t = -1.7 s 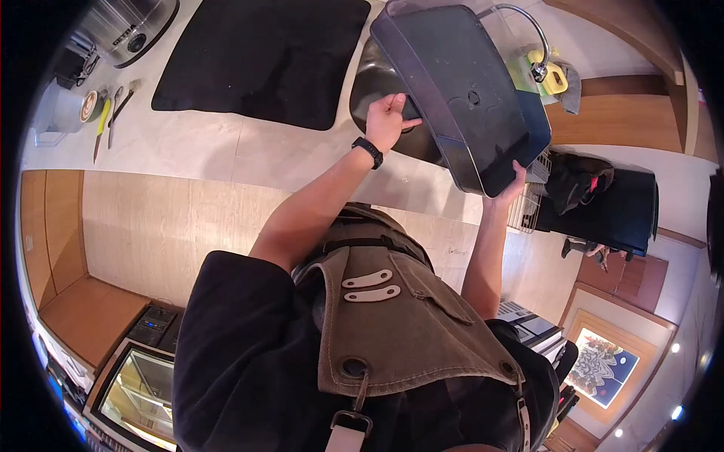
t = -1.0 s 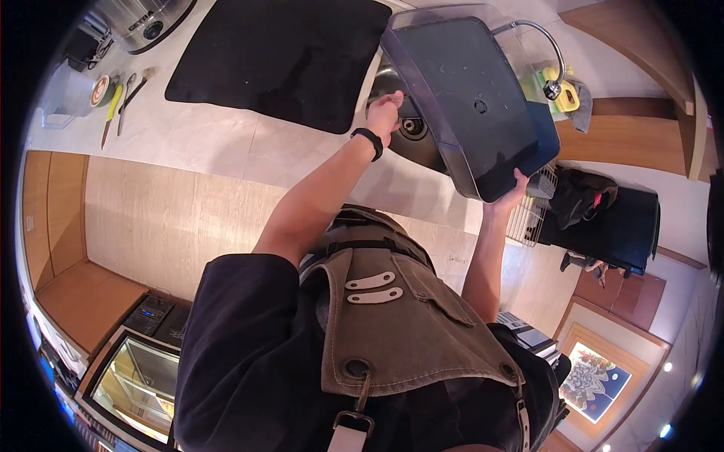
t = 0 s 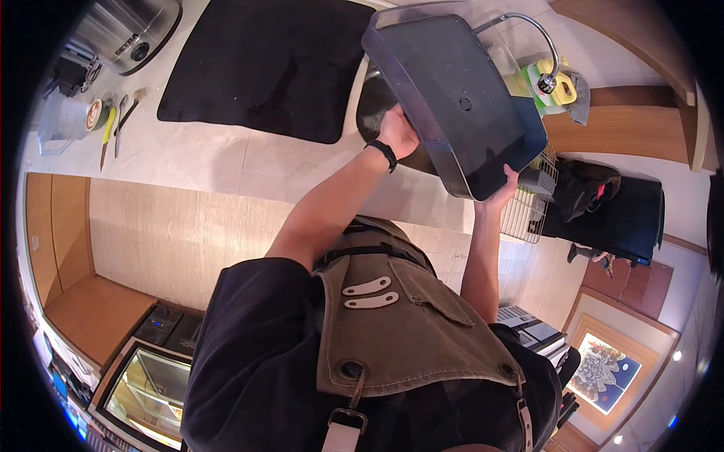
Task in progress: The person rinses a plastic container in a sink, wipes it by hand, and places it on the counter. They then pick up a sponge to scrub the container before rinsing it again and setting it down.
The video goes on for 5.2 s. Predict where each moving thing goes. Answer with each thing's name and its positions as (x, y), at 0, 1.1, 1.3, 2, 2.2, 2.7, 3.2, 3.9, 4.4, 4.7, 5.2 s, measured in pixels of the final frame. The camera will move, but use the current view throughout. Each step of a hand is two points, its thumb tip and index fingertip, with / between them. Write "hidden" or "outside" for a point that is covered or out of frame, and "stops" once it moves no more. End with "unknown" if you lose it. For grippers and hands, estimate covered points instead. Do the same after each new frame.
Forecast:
large clear and dark gray plastic container: (455, 99) (459, 104) (459, 104) (466, 106) (462, 104) (465, 106) (464, 104) (476, 112) (504, 121) (508, 123) (499, 116)
left hand: (403, 98)/(423, 97) (404, 103)/(423, 96) (409, 97)/(430, 91) (417, 104)/(434, 101) (415, 109)/(420, 103) (426, 122)/(431, 116) (419, 126)/(424, 113) (373, 81)/(398, 79) (385, 56)/(398, 64) (387, 75)/(403, 75) (397, 97)/(407, 100)
right hand: (507, 167)/(508, 148) (506, 173)/(518, 155) (508, 174)/(509, 155) (515, 176)/(520, 160) unknown

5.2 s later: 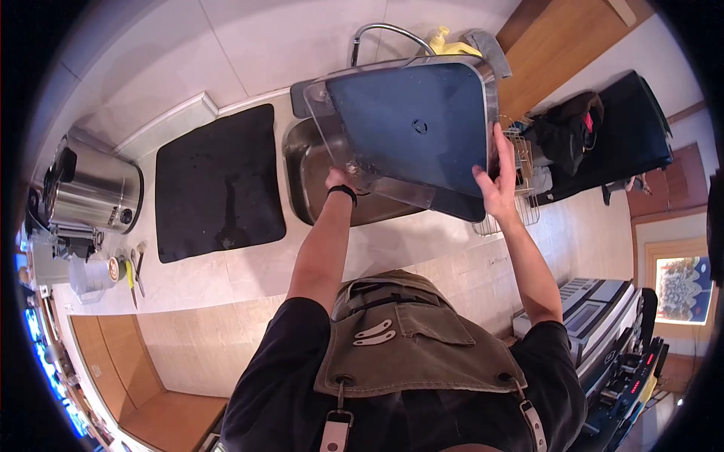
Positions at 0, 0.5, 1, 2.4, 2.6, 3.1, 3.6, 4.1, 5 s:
large clear and dark gray plastic container: (407, 133) (405, 125) (437, 116) (482, 95) (477, 93) (439, 108) (426, 133) (430, 133) (396, 127)
left hand: (331, 164)/(341, 161) (372, 163)/(363, 160) (368, 125)/(359, 140) (373, 155)/(364, 160) (412, 138)/(422, 139) (466, 158)/(453, 150) (455, 170)/(447, 166) (448, 172)/(443, 170) (358, 168)/(351, 170)
right hand: (478, 171)/(496, 125) (475, 172)/(476, 129) (508, 170)/(518, 135) (537, 164)/(561, 134) (533, 158)/(557, 128) (513, 149)/(545, 118) (493, 159)/(508, 130) (500, 154)/(515, 127) (488, 175)/(492, 144)

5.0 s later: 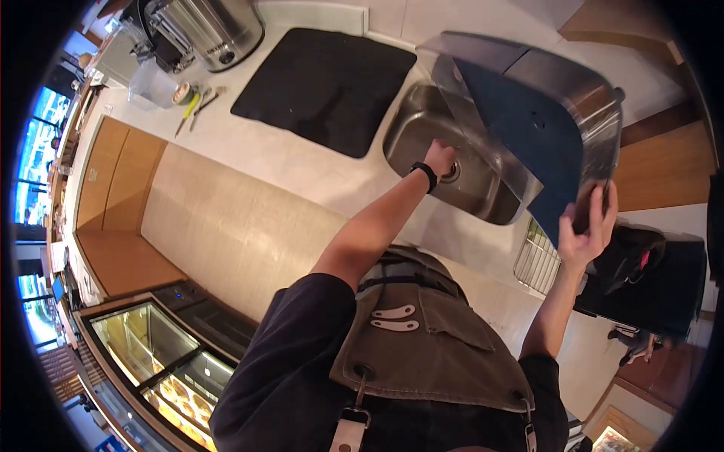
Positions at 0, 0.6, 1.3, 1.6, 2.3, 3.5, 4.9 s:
large clear and dark gray plastic container: (532, 124) (504, 124) (574, 87) (511, 116) (487, 162) (506, 148) (483, 115)
left hand: (462, 150)/(452, 149) (453, 130)/(454, 122) (471, 103)/(471, 79) (426, 129)/(433, 128) (410, 97)/(413, 94) (413, 62)/(412, 55) (377, 113)/(390, 116)
right hand: (574, 211)/(595, 182) (562, 241)/(580, 217) (640, 223)/(684, 206) (569, 207)/(589, 166) (572, 239)/(601, 229) (605, 240)/(611, 214) (624, 152)/(617, 137)

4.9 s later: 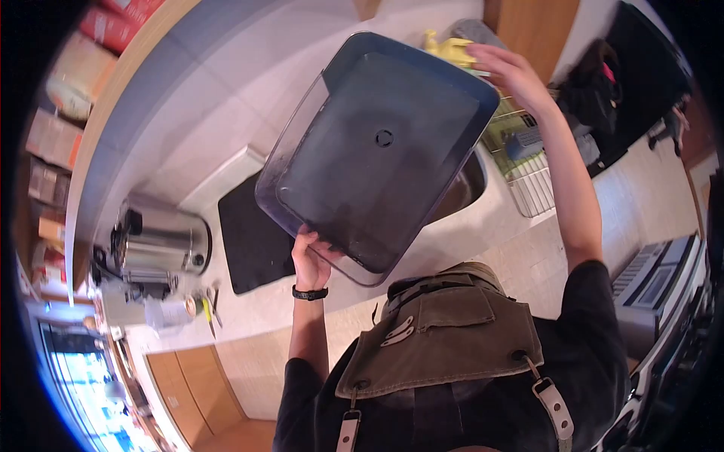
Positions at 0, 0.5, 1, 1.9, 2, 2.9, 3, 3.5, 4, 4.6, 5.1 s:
large clear and dark gray plastic container: (373, 156) (328, 178) (316, 174) (303, 173) (300, 174) (302, 181) (305, 177) (312, 169) (281, 182) (270, 157) (264, 159)
left hand: (310, 233)/(320, 224) (286, 256)/(299, 237) (268, 271)/(277, 241) (281, 253)/(296, 232) (275, 247)/(291, 229) (268, 262)/(285, 242) (269, 263)/(283, 240) (267, 266)/(278, 239) (208, 298)/(220, 275) (169, 271)/(187, 237) (133, 266)/(146, 235)
right hand: (482, 54)/(469, 47) (411, 173)/(399, 161) (365, 174)/(357, 149) (368, 156)/(360, 142) (365, 149)/(357, 138) (366, 146)/(356, 142) (368, 146)/(360, 141) (369, 144)/(355, 136) (421, 77)/(396, 52) (461, 55)/(434, 20) (558, 71)/(507, 24)

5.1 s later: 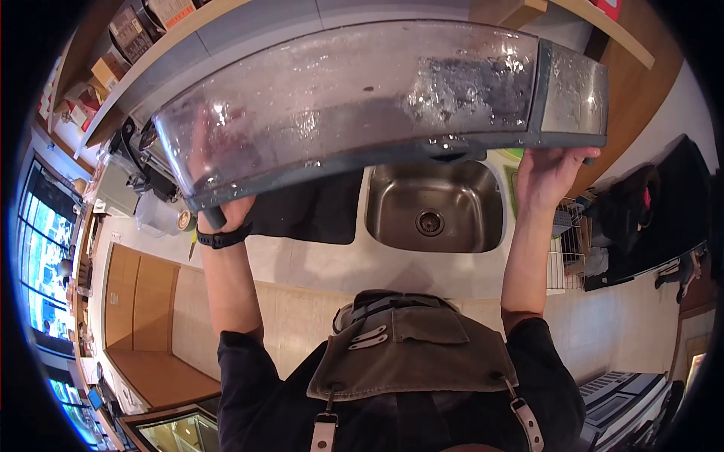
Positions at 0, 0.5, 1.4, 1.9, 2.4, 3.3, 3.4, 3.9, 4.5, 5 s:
large clear and dark gray plastic container: (379, 102) (406, 107) (435, 141) (374, 137) (359, 130) (354, 131) (350, 133) (312, 165) (307, 173) (303, 161)
left hand: (196, 122)/(225, 107) (204, 133)/(235, 112) (252, 135)/(301, 135) (249, 171)/(283, 155) (242, 169)/(268, 156) (226, 159)/(244, 137) (225, 159)/(245, 136) (232, 215)/(248, 195) (275, 233)/(256, 226) (254, 230)/(264, 214)
right hand: (599, 153)/(577, 107) (632, 190)/(611, 136) (601, 167)/(586, 128) (416, 197)/(464, 168) (407, 158)/(448, 138) (465, 139)/(499, 118) (463, 139)/(493, 116) (402, 154)/(400, 135) (372, 178)/(375, 167) (349, 153)/(341, 143)

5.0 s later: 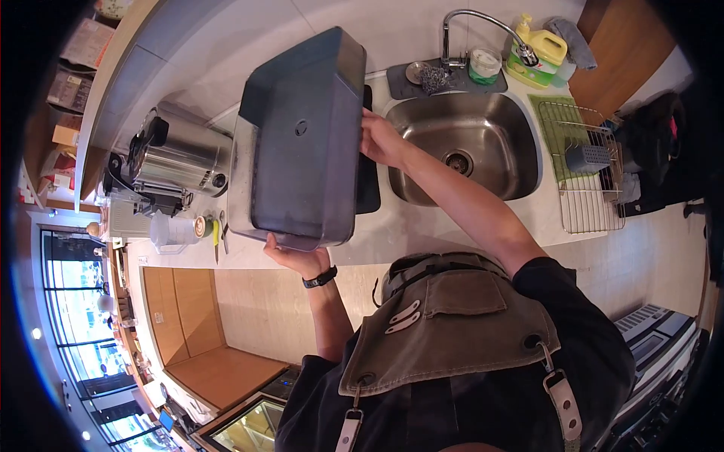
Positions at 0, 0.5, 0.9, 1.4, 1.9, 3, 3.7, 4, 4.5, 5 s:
large clear and dark gray plastic container: (300, 141) (278, 118) (210, 108) (185, 99) (186, 104) (213, 111) (223, 121) (235, 124) (236, 132) (245, 155)
left hand: (268, 235)/(274, 211) (218, 237)/(235, 207) (199, 246)/(230, 206) (199, 245)/(223, 202) (201, 242)/(231, 198) (207, 233)/(239, 197) (198, 246)/(217, 216) (194, 251)/(211, 224) (187, 254)/(204, 224) (182, 263)/(196, 231)
right hand: (351, 116)/(339, 106) (333, 76)/(304, 85) (306, 102)/(284, 74) (291, 130)/(269, 88) (273, 160)/(298, 60) (298, 135)/(305, 49) (314, 75)/(296, 80) (328, 61)/(309, 73) (337, 47)/(314, 69) (349, 49)/(318, 66)

